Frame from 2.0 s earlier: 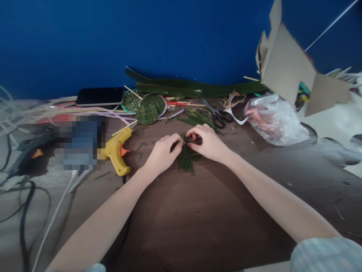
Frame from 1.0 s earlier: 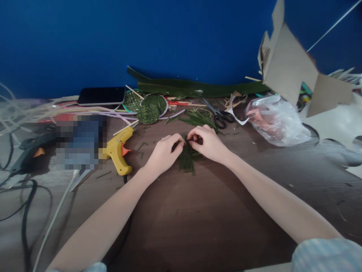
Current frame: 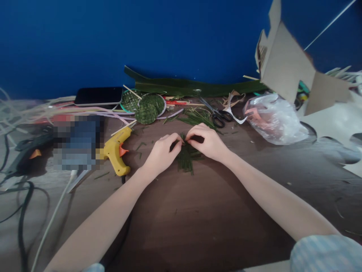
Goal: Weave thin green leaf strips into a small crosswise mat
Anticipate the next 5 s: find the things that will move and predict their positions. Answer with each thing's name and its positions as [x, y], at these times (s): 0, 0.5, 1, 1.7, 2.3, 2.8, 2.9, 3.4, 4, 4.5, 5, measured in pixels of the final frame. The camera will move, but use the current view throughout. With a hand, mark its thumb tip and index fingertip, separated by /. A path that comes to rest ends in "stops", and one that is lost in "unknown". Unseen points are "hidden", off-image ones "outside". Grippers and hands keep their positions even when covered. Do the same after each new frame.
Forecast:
left hand: [179, 144]/[181, 146] [179, 144]/[181, 146] [179, 144]/[182, 145] [179, 144]/[182, 145] [181, 148]/[187, 147] [179, 149]/[184, 142] [180, 150]/[183, 143] [183, 149]/[186, 146] [182, 149]/[188, 150] [183, 149]/[192, 146] [182, 149]/[188, 145]
right hand: [190, 140]/[187, 143] [188, 140]/[185, 144] [189, 141]/[187, 140] [190, 145]/[189, 146] [193, 132]/[195, 132] [191, 141]/[196, 141] [191, 142]/[196, 141] [191, 139]/[198, 141] [195, 142]/[202, 144] [186, 136]/[192, 144] [194, 138]/[193, 139]

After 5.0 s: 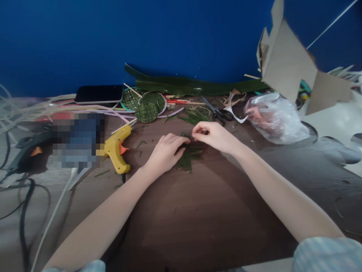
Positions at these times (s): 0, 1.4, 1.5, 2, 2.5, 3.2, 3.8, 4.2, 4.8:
left hand: [183, 148]/[188, 144] [182, 148]/[186, 146] [182, 148]/[186, 146] [182, 148]/[184, 149] [182, 148]/[184, 149] [182, 148]/[184, 149] [182, 148]/[184, 150] [192, 160]/[185, 151] [189, 157]/[185, 151]
right hand: [194, 136]/[193, 138] [195, 139]/[195, 140] [194, 141]/[193, 141] [193, 145]/[192, 142] [193, 146]/[192, 141] [193, 145]/[192, 142] [191, 141]/[194, 142] [191, 141]/[193, 142] [189, 138]/[192, 139]

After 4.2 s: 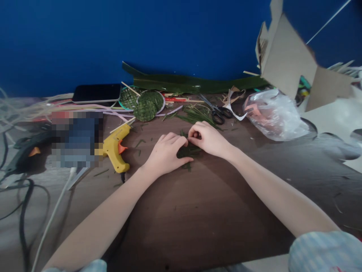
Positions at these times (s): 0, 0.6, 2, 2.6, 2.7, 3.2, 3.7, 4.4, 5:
left hand: [191, 158]/[184, 149] [188, 155]/[184, 150] [187, 155]/[186, 141] [188, 155]/[187, 146] [188, 156]/[187, 145] [188, 154]/[185, 143] [171, 146]/[183, 146] [175, 139]/[173, 143] [174, 144]/[170, 148]
right hand: [190, 139]/[192, 141] [188, 137]/[191, 138] [192, 143]/[191, 139] [191, 134]/[193, 140] [196, 135]/[194, 138] [195, 137]/[194, 136] [190, 155]/[189, 151] [195, 150]/[195, 150] [191, 144]/[189, 145]

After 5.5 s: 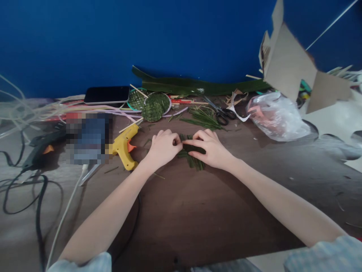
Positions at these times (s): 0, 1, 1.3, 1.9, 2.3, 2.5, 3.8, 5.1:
left hand: [179, 144]/[177, 147] [180, 144]/[178, 147] [179, 144]/[177, 147] [177, 143]/[176, 144] [184, 149]/[180, 142] [183, 150]/[180, 142] [181, 146]/[187, 135] [182, 150]/[179, 142]
right hand: [190, 152]/[184, 144] [189, 152]/[184, 144] [190, 152]/[184, 144] [197, 147]/[194, 140] [195, 149]/[195, 143] [196, 149]/[195, 143] [197, 148]/[192, 147] [200, 144]/[197, 141]

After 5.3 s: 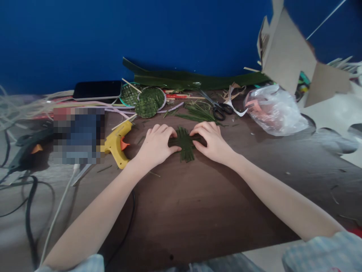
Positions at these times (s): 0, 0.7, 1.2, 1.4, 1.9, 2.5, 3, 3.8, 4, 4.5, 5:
left hand: [178, 148]/[173, 139] [178, 148]/[175, 141] [178, 148]/[174, 141] [178, 148]/[175, 141] [179, 148]/[174, 139] [178, 148]/[175, 140] [178, 149]/[175, 140] [174, 141]/[175, 140] stops

